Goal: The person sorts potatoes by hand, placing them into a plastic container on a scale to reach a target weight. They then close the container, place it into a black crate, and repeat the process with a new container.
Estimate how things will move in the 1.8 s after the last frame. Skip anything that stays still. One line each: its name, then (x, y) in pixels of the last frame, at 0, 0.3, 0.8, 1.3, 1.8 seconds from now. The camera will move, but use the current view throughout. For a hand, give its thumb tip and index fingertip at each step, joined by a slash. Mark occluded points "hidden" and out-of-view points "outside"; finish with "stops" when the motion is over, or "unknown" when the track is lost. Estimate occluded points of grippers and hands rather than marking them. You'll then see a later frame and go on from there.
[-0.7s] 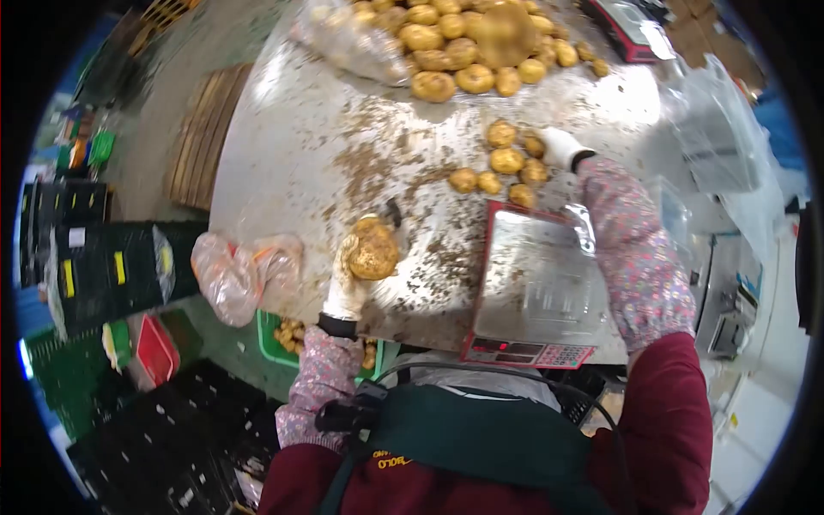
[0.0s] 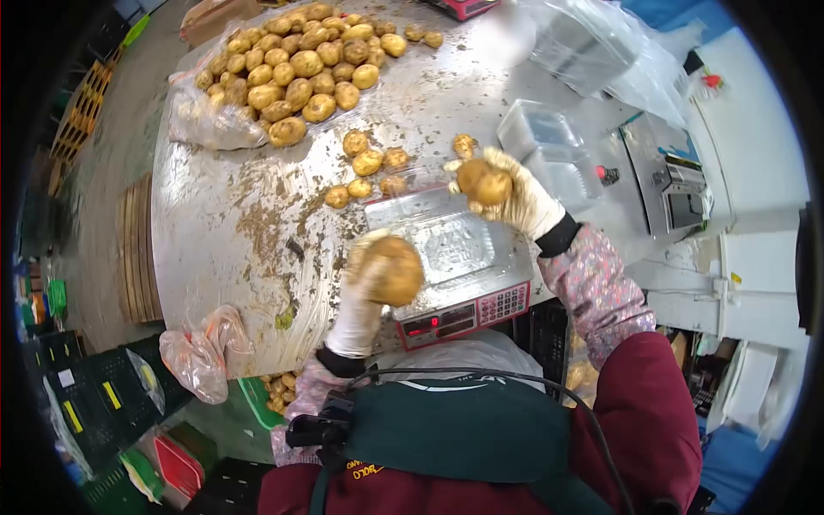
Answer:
large round potato: (393, 270) (453, 255) (442, 250) stops
medium oval potato: (484, 182) (498, 247) (486, 251) stops
left hand: (382, 261)/(386, 236) (459, 253)/(455, 229) (269, 271)/(261, 256) (356, 229)/(355, 215) (485, 273)/(500, 234)
right hand: (489, 155)/(458, 165) (491, 238)/(495, 223) (601, 197)/(581, 189) (537, 210)/(532, 200) (460, 145)/(459, 141)

